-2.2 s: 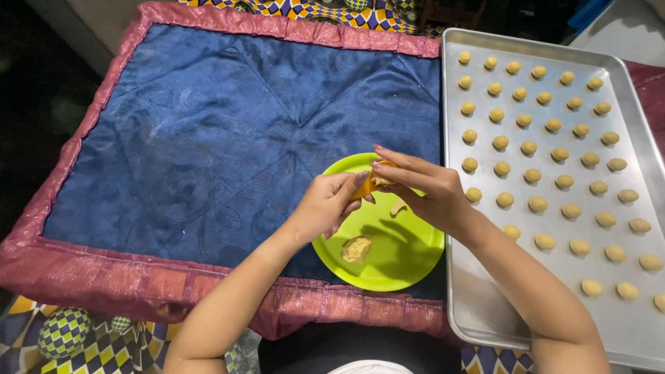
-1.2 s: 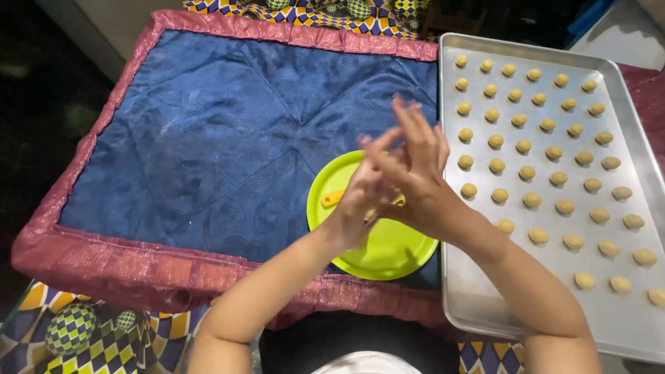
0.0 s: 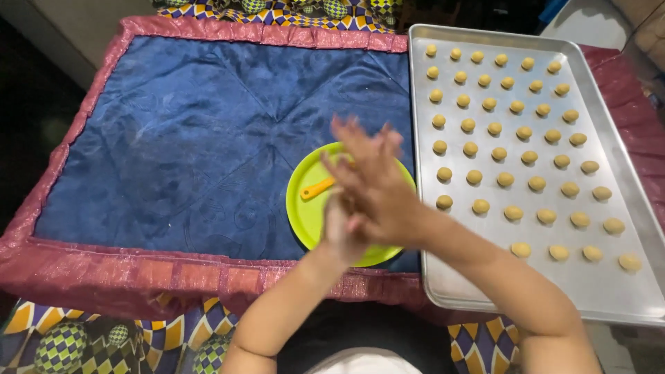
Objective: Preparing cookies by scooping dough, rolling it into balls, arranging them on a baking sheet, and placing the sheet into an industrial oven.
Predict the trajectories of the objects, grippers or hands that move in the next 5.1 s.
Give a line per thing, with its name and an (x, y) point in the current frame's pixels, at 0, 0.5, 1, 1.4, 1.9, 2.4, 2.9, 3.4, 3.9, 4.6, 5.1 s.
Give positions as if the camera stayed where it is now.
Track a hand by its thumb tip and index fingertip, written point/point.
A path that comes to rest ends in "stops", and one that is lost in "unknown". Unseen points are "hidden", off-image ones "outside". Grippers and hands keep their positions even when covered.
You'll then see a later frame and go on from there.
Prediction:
small dough ball: hidden hidden hidden hidden (366, 204) (407, 221) (406, 228) (423, 240) (530, 231) (487, 241) (487, 241)
left hand: (356, 167)/(377, 146) (354, 168)/(380, 150) (357, 186)/(391, 153) (378, 172)/(409, 143) (354, 167)/(390, 154) (407, 218)/(422, 207) (411, 230)/(420, 208) (431, 251)/(438, 221) (410, 228)/(423, 209) (357, 217)/(369, 203) (412, 233)/(426, 225)
right hand: (344, 237)/(313, 174) (338, 266)/(304, 202) (342, 283)/(301, 223) (347, 251)/(316, 188) (362, 212)/(355, 179) (400, 228)/(398, 201) (398, 241)/(411, 214) (431, 249)/(429, 231) (518, 243)/(513, 217) (547, 253)/(521, 229) (648, 270)/(625, 244)

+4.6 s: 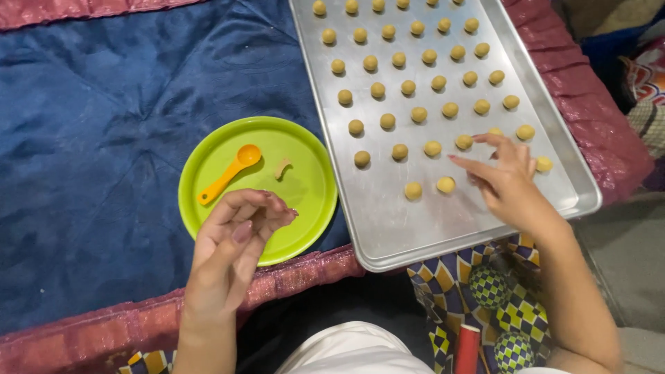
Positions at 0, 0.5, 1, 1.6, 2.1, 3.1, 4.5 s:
left hand: (250, 228)/(264, 203) (326, 218)/(341, 202) (340, 214)/(354, 205) (336, 215)/(350, 206) (332, 217)/(346, 207) (327, 219)/(340, 208) (244, 174)/(232, 174)
right hand: (475, 181)/(446, 164) (563, 167)/(542, 147) (565, 191)/(537, 165) (537, 197)/(506, 175) (514, 198)/(479, 181) (512, 198)/(479, 173) (260, 245)/(244, 227)

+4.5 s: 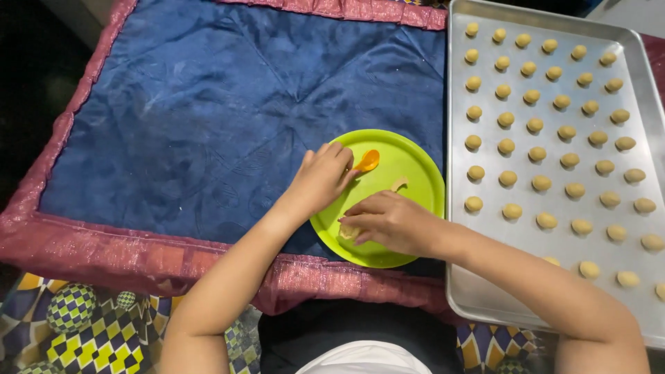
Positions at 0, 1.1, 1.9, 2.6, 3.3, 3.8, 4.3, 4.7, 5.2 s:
orange measuring spoon: (359, 167) (338, 131) (342, 130) (346, 137) (354, 145) (371, 168) (382, 191) (384, 196) (385, 196)
small dough ball: hidden hidden (403, 155) (404, 161) (405, 166) (413, 173) (399, 182) (409, 184) (409, 184)
large lump of dough: (350, 229) (349, 193) (360, 192) (360, 192) (360, 192) (360, 192) hidden hidden hidden
left hand: (356, 174)/(346, 171) (342, 139)/(335, 142) (346, 137)/(339, 142) (350, 145)/(342, 149) (355, 153)/(354, 155) (368, 175)/(369, 174) (381, 196)/(383, 194) (384, 202)/(386, 199) (385, 202)/(384, 198)
right hand: (353, 242)/(345, 221) (348, 194)/(344, 194) (403, 162)/(392, 149) (401, 185)/(380, 175) (407, 180)/(390, 158) (418, 179)/(403, 162) (402, 188)/(380, 153) (398, 197)/(384, 182) (396, 191)/(384, 183)

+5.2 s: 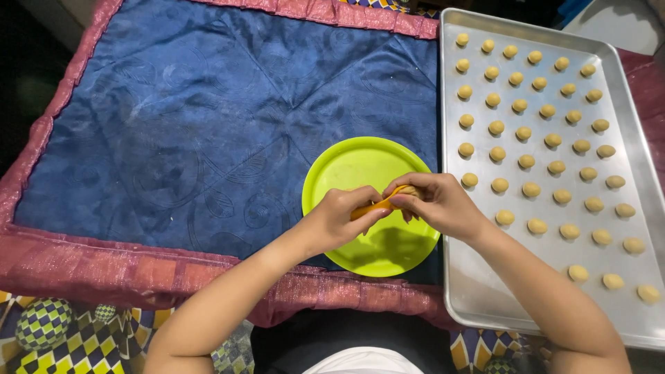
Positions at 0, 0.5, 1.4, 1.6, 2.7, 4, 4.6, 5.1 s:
orange measuring spoon: (382, 204) (382, 200) (385, 202) (381, 197) hidden (337, 177) stops
small dough ball: (407, 192) (400, 191) (404, 189) (399, 189) (409, 214) hidden hidden hidden
left hand: (385, 211)/(383, 206) (383, 206)/(381, 204) (377, 199)/(381, 209) (374, 193)/(380, 204) (381, 187)/(379, 142) (382, 187)/(417, 156) (364, 183)/(424, 141) (365, 199)/(394, 186)
right hand: (395, 199)/(383, 191) (406, 176)/(393, 175) (392, 202)/(384, 180) (397, 206)/(388, 180) (402, 215)/(393, 196) (391, 285)/(370, 204) (404, 265)/(370, 194) (375, 323)/(330, 252)

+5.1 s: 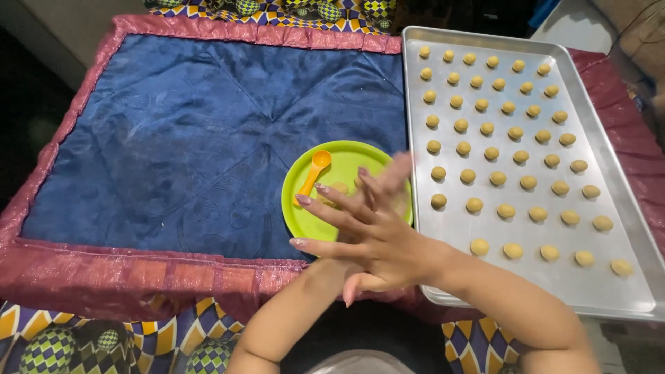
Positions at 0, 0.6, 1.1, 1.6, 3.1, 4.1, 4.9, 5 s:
small dough ball: hidden hidden (370, 211) (410, 222) hidden (426, 263) (297, 327) (297, 327)
left hand: (330, 186)/(342, 163) (376, 202)/(388, 168) (352, 170)/(393, 155) (453, 232)/(458, 210) (475, 249)/(478, 214) (418, 190)/(421, 170) (422, 183)/(396, 190) (424, 179)/(398, 189)
right hand: (342, 293)/(299, 233) (351, 277)/(314, 211) (371, 234)/(368, 195) (429, 241)/(435, 214) (464, 244)/(469, 233) (439, 256)/(435, 241) (615, 195)/(639, 215) (608, 194)/(616, 212)

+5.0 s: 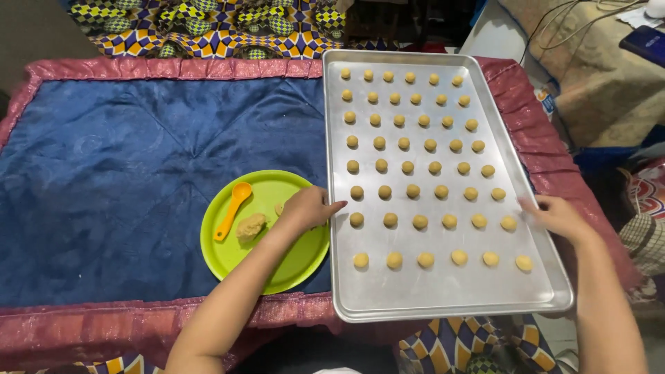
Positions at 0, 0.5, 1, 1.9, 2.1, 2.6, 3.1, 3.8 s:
large metal baking sheet: (425, 173) (429, 167) (409, 188) (322, 241) (346, 249) (415, 257) (426, 261) (409, 248)
left hand: (346, 202)/(324, 213) (341, 176)/(318, 189) (306, 187)/(289, 190) (165, 305)/(127, 328) (173, 327)/(144, 354) (229, 365)/(213, 357) outside/(222, 327) (214, 369)/(229, 323)
right hand: (518, 198)/(529, 213) (526, 208)/(527, 201) (522, 242)/(522, 243) (482, 319)/(476, 300) (506, 326)/(497, 305) (588, 341)/(565, 319) (608, 345)/(575, 319) (579, 322)/(557, 308)

